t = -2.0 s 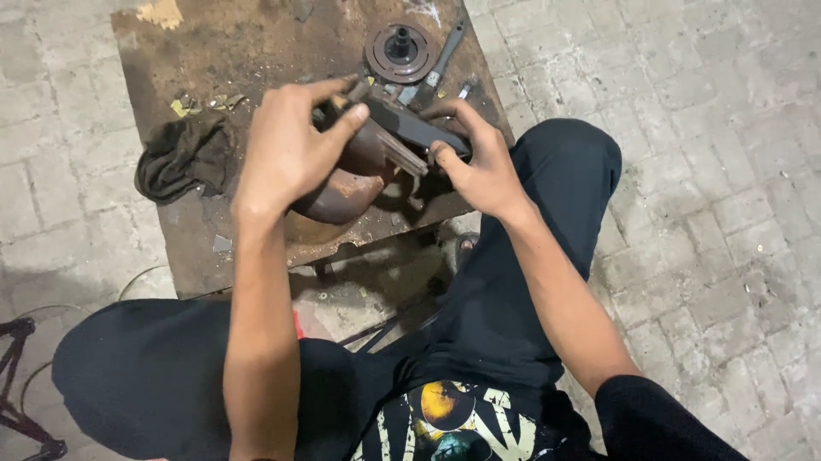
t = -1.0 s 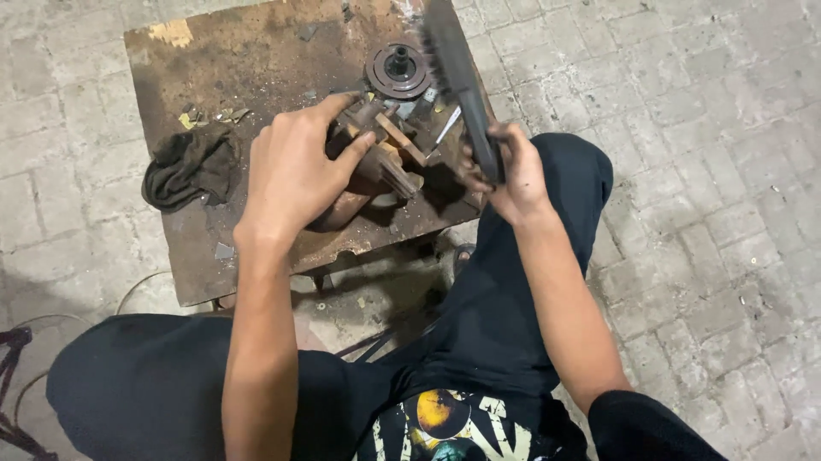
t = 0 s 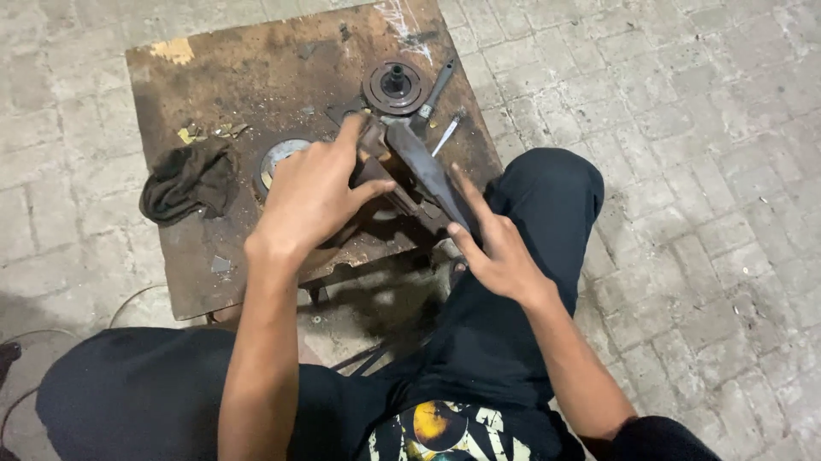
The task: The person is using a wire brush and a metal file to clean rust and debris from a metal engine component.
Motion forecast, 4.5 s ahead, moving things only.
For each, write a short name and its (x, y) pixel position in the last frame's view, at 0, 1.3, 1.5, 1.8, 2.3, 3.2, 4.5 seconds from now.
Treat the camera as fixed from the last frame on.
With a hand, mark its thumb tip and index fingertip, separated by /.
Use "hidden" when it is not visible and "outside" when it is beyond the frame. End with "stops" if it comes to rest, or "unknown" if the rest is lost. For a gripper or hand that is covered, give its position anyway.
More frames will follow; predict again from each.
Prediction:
black-handled wire brush: (431, 177) (404, 135) (411, 156) (410, 142) (422, 167) (414, 146) (411, 147)
left hand: (383, 187)/(355, 120) (374, 170)/(346, 103) (372, 174)/(339, 121) (378, 176)/(346, 114) (382, 180)/(355, 129) (392, 183)/(371, 132) (399, 191)/(374, 133)
right hand: (457, 228)/(457, 168) (428, 192)/(422, 136) (437, 216)/(431, 160) (436, 200)/(425, 141) (440, 225)/(437, 173) (440, 196)/(430, 147) (436, 199)/(429, 151)

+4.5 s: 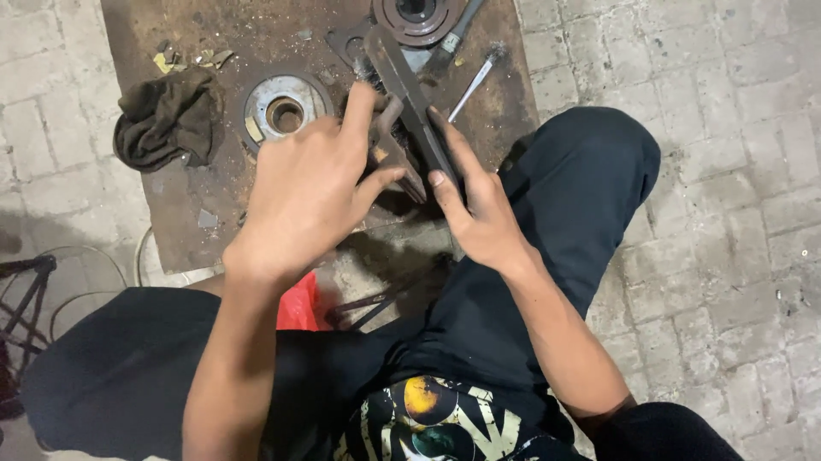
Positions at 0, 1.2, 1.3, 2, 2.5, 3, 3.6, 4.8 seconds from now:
black-handled wire brush: (414, 110) (460, 101) (467, 147) (432, 114) (404, 99) (402, 90) (404, 45) (492, 74)
rusty exhaust manifold: (359, 166) (369, 162) (371, 164) (358, 156) (348, 143) (350, 138) (351, 142) (318, 120)
left hand: (393, 169)/(361, 94) (389, 162)/(355, 90) (390, 164)/(359, 105) (380, 149)/(349, 92) (367, 140)/(338, 71) (366, 133)/(335, 72) (367, 136)/(339, 57) (291, 65)/(289, 53)
right hand: (439, 180)/(438, 116) (479, 179)/(481, 112) (490, 210)/(480, 145) (450, 182)/(445, 114) (423, 158)/(414, 91) (425, 151)/(412, 79) (430, 86)/(424, 34) (517, 85)/(500, 93)

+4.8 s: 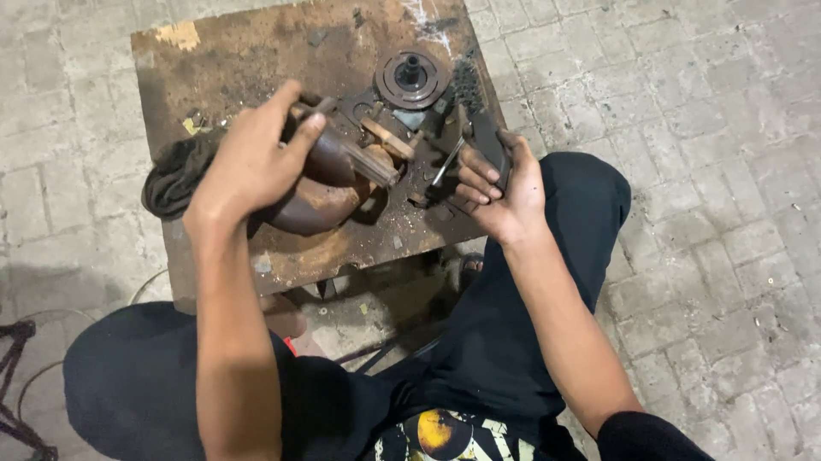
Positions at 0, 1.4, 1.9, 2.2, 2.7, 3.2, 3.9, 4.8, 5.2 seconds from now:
black-handled wire brush: (481, 123) (475, 132) (477, 132) (477, 126) (466, 127) (419, 129) (370, 122) (387, 123) (382, 118)
rusty exhaust manifold: (333, 166) (317, 170) (319, 168) (319, 166) (324, 166) (328, 173) stops
left hand: (312, 121)/(309, 112) (296, 121)/(289, 105) (290, 112)/(282, 112) (287, 109)/(285, 109) (286, 108)/(282, 111) (304, 117)/(290, 126) (289, 113)/(264, 92) (283, 113)/(236, 87) (286, 116)/(254, 89)
right hand: (502, 131)/(489, 138) (495, 136)/(483, 142) (499, 136)/(487, 144) (497, 132)/(472, 133) (478, 138)/(452, 131) (446, 169)/(442, 124) (395, 137)/(381, 95) (425, 135)/(391, 89) (411, 134)/(383, 85)

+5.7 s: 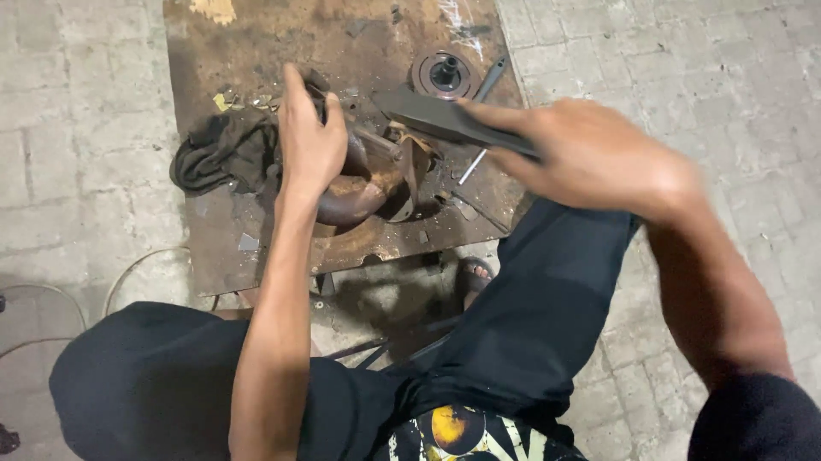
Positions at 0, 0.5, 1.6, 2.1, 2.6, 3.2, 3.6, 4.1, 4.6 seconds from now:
black-handled wire brush: (457, 124) (472, 142) (449, 120) (468, 142) (460, 141) (426, 114) (417, 115) (443, 127) (538, 109)
left hand: (329, 98)/(320, 83) (331, 102)/(296, 67) (334, 101)/(289, 69) (335, 104)/(324, 93) (336, 102)/(315, 78) (338, 95)/(293, 63) (339, 100)/(294, 69) (336, 101)/(290, 72) (334, 103)/(287, 72)
right hand: (505, 154)/(470, 97) (510, 172)/(491, 124) (486, 140)/(458, 91) (516, 177)/(488, 123) (499, 179)/(476, 118) (460, 139)/(436, 85) (444, 144)/(427, 88) (486, 158)/(450, 99) (579, 141)/(567, 134)

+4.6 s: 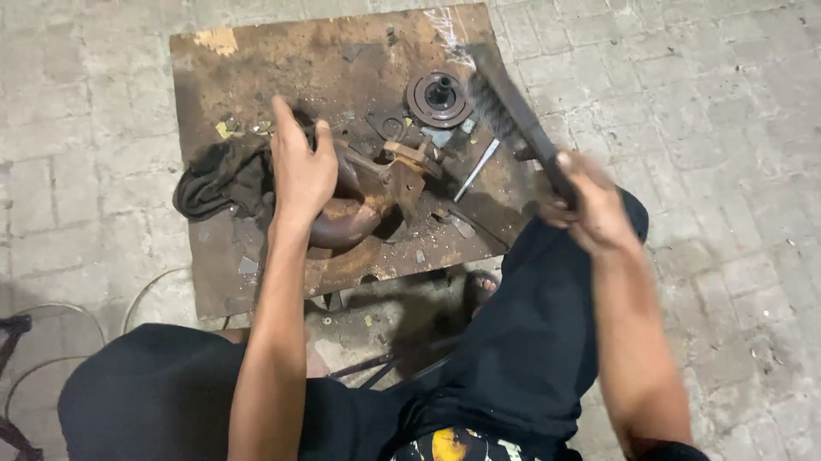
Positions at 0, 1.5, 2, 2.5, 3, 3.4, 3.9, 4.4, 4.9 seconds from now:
black-handled wire brush: (518, 122) (433, 148) (398, 151) (413, 143) (446, 146) (449, 145) (421, 145) (408, 142) (431, 136)
left hand: (322, 129)/(277, 103) (334, 137)/(312, 120) (334, 137)/(310, 115) (343, 131)/(282, 101) (313, 109)/(271, 102) (289, 106)/(276, 100) (298, 109)/(278, 104) (301, 105)/(276, 99) (300, 104)/(272, 98)
right hand: (560, 151)/(550, 144) (479, 174)/(434, 137) (435, 171)/(393, 142) (451, 162)/(405, 129) (492, 176)/(439, 135) (496, 177)/(449, 139) (454, 166)/(413, 135) (449, 167)/(403, 130) (481, 162)/(420, 127)

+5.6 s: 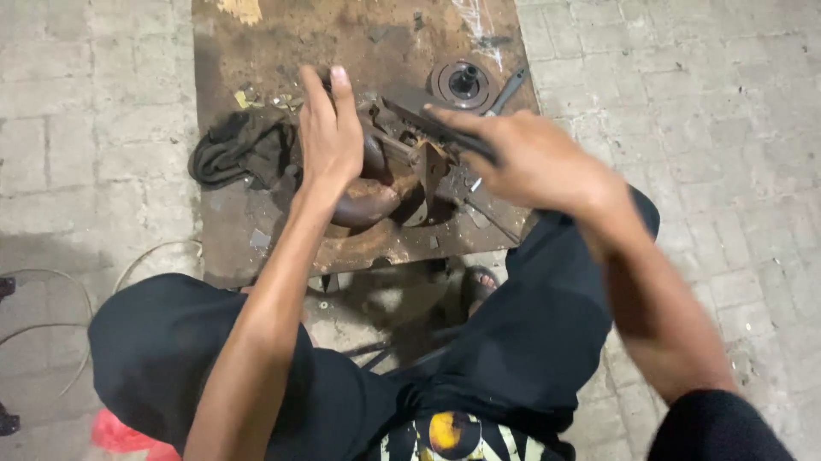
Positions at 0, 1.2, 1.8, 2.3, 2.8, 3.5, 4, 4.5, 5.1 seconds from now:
black-handled wire brush: (445, 128) (536, 155) (424, 223) (406, 198) (403, 192) (464, 185) (418, 245) (414, 240) (420, 220)
rusty exhaust manifold: (380, 169) (370, 170) (373, 154) (370, 155) (375, 160) (360, 158) stops
left hand: (337, 77)/(303, 68) (328, 90)/(316, 60) (317, 149)/(291, 144) (297, 151)/(290, 138) (301, 152)/(299, 140) (292, 151)/(302, 159) (315, 140)/(289, 134) (316, 101)/(293, 86) (327, 86)/(316, 103)
right hand: (482, 157)/(435, 111) (556, 192)/(544, 146) (457, 267)/(435, 226) (440, 242)/(410, 205) (432, 224)/(402, 191) (486, 229)/(468, 169) (424, 289)/(428, 260) (424, 283)/(428, 249) (433, 260)/(432, 278)

